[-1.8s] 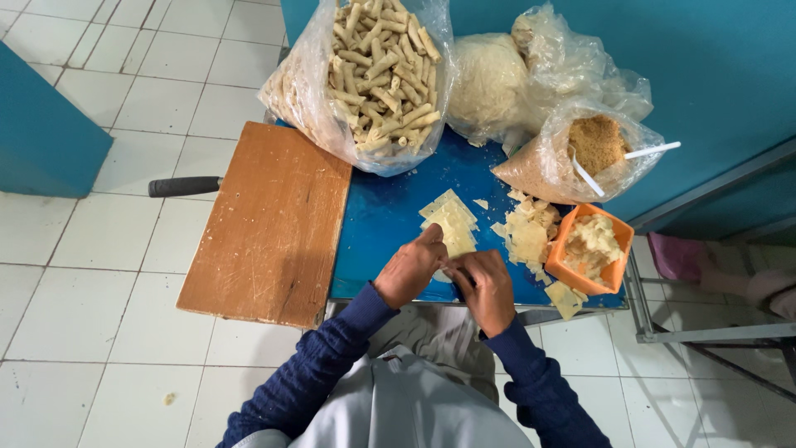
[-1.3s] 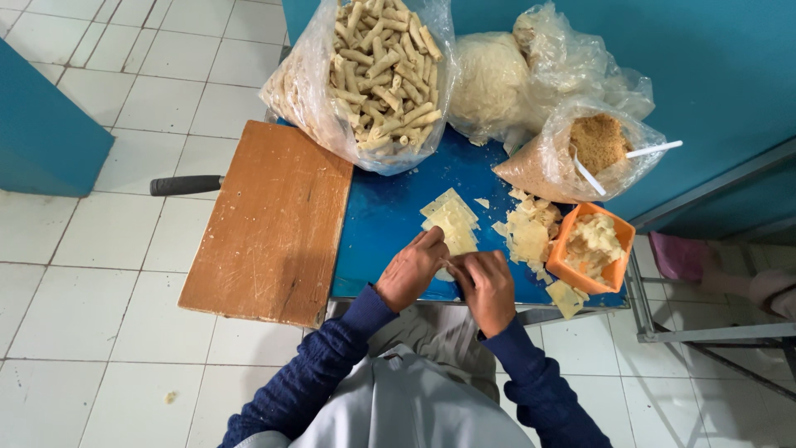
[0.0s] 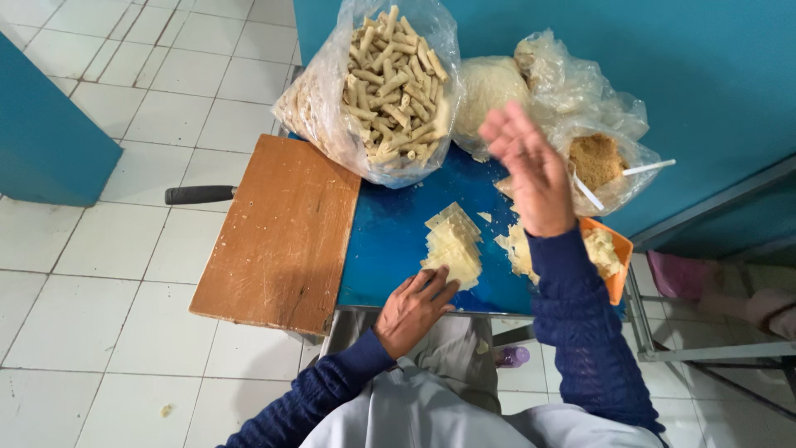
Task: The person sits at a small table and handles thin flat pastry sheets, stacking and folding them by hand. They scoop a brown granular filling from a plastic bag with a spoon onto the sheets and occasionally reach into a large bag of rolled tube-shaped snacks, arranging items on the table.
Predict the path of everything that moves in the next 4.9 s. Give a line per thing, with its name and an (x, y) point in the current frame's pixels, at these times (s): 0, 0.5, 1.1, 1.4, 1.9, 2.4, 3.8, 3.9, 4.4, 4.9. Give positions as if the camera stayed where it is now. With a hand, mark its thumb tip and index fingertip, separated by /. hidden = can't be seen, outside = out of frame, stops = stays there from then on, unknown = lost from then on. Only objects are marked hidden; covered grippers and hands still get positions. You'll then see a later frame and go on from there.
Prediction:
white plastic spoon: (585, 189) (581, 189) (597, 195) (572, 219) (469, 278) (471, 278) (478, 272) (470, 275) (525, 249) (593, 190)
left hand: (450, 310)/(455, 280) (448, 312)/(455, 287) (433, 282)/(423, 270) (431, 280)/(423, 273) (428, 277)/(421, 265) (429, 271)/(426, 272) (426, 273)/(427, 260) (427, 272)/(428, 259) (437, 273)/(438, 257) (445, 291)/(446, 268)
right hand: (517, 152)/(513, 115) (595, 203)/(598, 198) (623, 217)/(622, 208) (598, 246)/(593, 233) (505, 297)/(499, 286) (509, 301)/(501, 288) (510, 286)/(507, 278) (504, 292)/(500, 281) (555, 276)/(556, 267) (527, 259)/(521, 248)

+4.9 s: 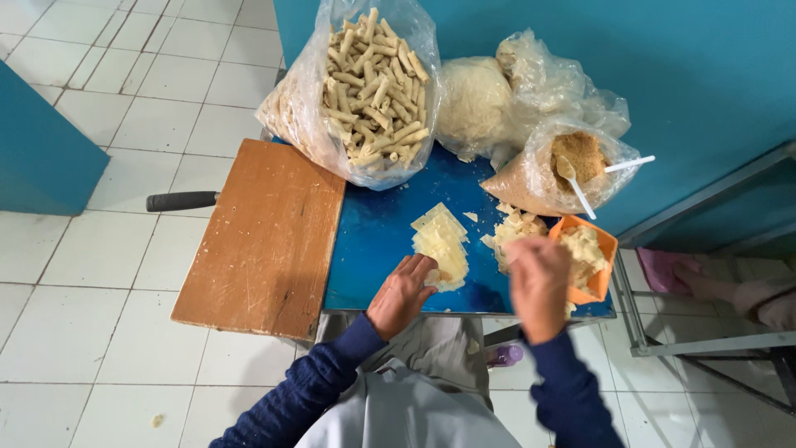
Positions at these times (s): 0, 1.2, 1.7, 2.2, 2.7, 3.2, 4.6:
thin pastry sheet: (444, 269) (445, 273) (442, 272) (441, 271) (440, 268) (441, 245) hidden
left hand: (434, 292)/(435, 269) (437, 296)/(437, 274) (435, 269)/(436, 265) (435, 269)/(435, 263) (431, 270)/(432, 259) (436, 293)/(439, 269) (436, 293)/(440, 269)
right hand: (515, 258)/(509, 247) (457, 279)/(455, 274) (452, 273)/(446, 266) (448, 269)/(447, 263) (462, 280)/(451, 258) (453, 251)/(443, 230) (575, 205)/(582, 190)

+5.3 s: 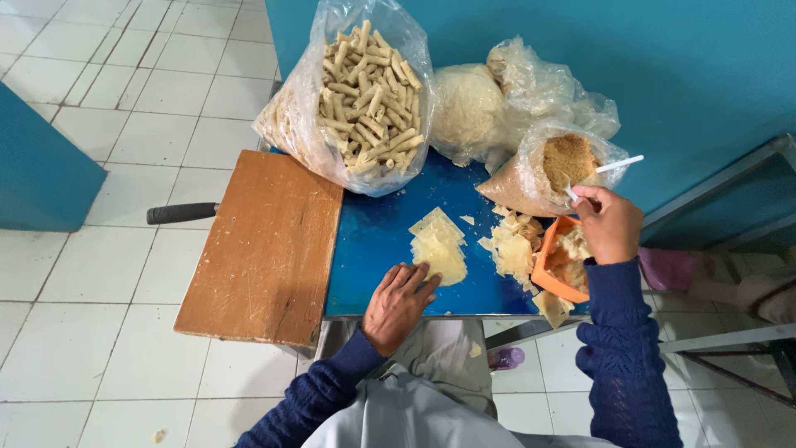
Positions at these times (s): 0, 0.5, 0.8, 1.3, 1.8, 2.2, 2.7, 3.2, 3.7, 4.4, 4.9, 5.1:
white plastic spoon: (568, 190) (556, 207) (460, 264) (455, 273) (528, 233) (576, 178) stops
thin pastry sheet: (442, 263) (442, 263) (442, 263) (439, 268) (442, 267) (441, 268) (441, 271) (442, 276) (440, 270) (436, 286) (438, 280) (438, 278)
left hand: (433, 296)/(438, 274) (425, 289)/(425, 271) (416, 274)/(406, 264) (420, 270)/(414, 270) (418, 275)/(425, 257) (417, 267)/(423, 252) (417, 276)/(423, 252) (433, 282)/(430, 262) (430, 273)/(431, 269) (429, 290)/(430, 286) (429, 278)/(430, 277) (431, 287)/(430, 277)
right hand: (579, 198)/(578, 189) (570, 221)/(564, 206) (477, 272)/(468, 262) (481, 286)/(469, 270) (547, 255)/(542, 240) (546, 223)/(538, 202) (464, 280)/(468, 279) (455, 287)/(450, 277) (450, 268)/(449, 264) (443, 293)/(444, 286) (441, 287)/(444, 277) (448, 286)/(442, 276)

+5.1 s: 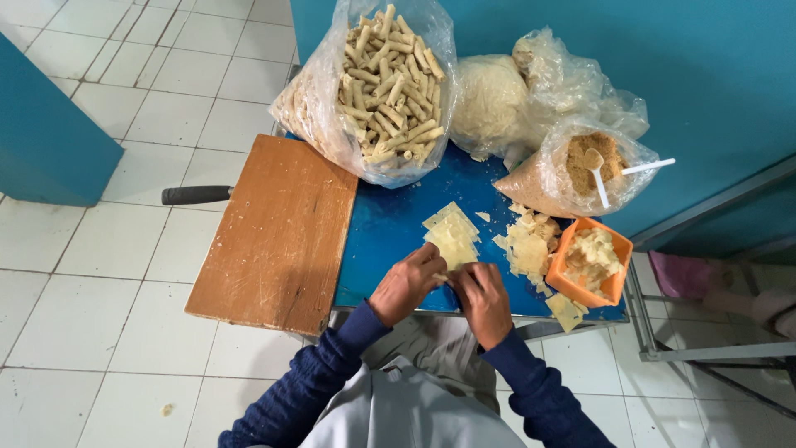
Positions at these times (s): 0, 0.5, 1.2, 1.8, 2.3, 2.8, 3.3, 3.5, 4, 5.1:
white plastic spoon: (598, 178) (598, 178) (598, 178) (597, 179) (595, 180) (591, 183) (503, 251) (475, 267) (477, 270) (598, 177)
left hand: (440, 282)/(440, 272) (439, 267)/(445, 259) (431, 262)/(429, 250) (434, 254)/(433, 253) (434, 260)/(435, 247) (434, 262)/(436, 246) (433, 261)/(434, 244) (435, 259)/(435, 244) (444, 259)/(445, 245) (445, 276)/(449, 253)
right hand: (458, 281)/(453, 271) (470, 279)/(457, 256) (468, 269)/(462, 255) (541, 140)/(533, 122) (603, 201)/(607, 183) (603, 206)/(602, 192) (530, 282)/(520, 264) (501, 291)/(492, 276) (512, 300)/(500, 275) (480, 271)/(484, 271)

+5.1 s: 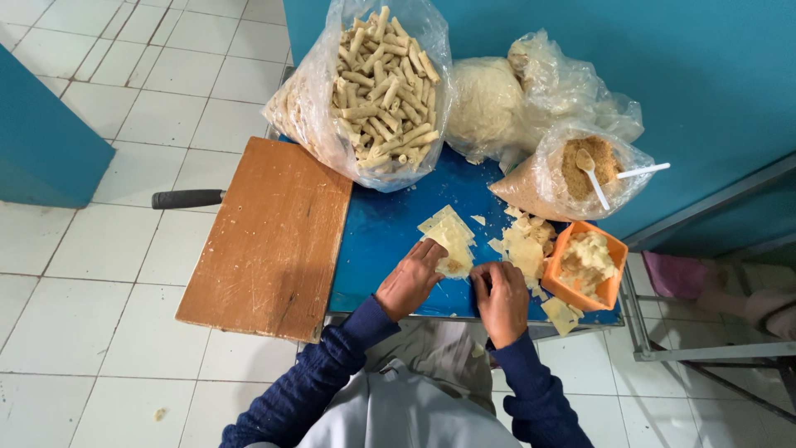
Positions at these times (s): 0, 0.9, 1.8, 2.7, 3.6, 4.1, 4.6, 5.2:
thin pastry sheet: (454, 260) (453, 265) (450, 260) (451, 256) (456, 230) (459, 229) hidden hidden
left hand: (441, 278)/(444, 256) (445, 281)/(446, 257) (439, 258)/(444, 255) (445, 252)/(445, 251) (434, 278)/(449, 257) (438, 281)/(456, 260) (447, 277)/(457, 261) (439, 265)/(441, 257)
right hand: (476, 273)/(480, 273) (468, 276)/(467, 258) (461, 263)/(458, 257) (456, 260)/(459, 250) (466, 239)/(456, 213) (464, 228)/(464, 219) (563, 140)/(565, 117) (614, 204)/(614, 200)

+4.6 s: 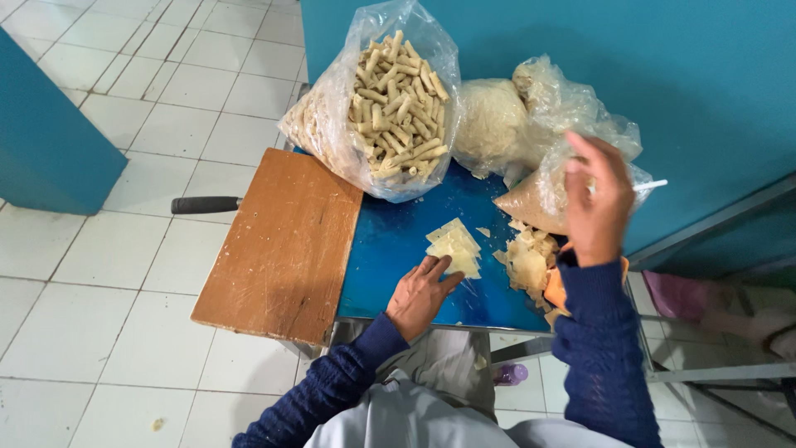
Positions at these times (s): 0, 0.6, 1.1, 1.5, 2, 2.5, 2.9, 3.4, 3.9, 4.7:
white plastic spoon: (595, 196) (596, 195) (581, 212) (574, 226) (474, 272) (481, 279) (613, 193) (593, 191) stops
left hand: (451, 289)/(461, 274) (444, 277)/(445, 269) (435, 271)/(427, 255) (435, 271)/(427, 257) (439, 267)/(435, 260) (435, 264)/(439, 250) (443, 275)/(446, 254) (441, 278)/(447, 258) (443, 280)/(449, 259) (444, 252)/(452, 250)
right hand: (566, 158)/(567, 136) (614, 221)/(615, 217) (600, 238)/(599, 229) (598, 260)/(595, 247) (502, 296)/(498, 283) (512, 307)/(502, 288) (624, 218)/(628, 207) (474, 278)/(481, 272) (469, 279)/(462, 264) (460, 261)/(458, 255)

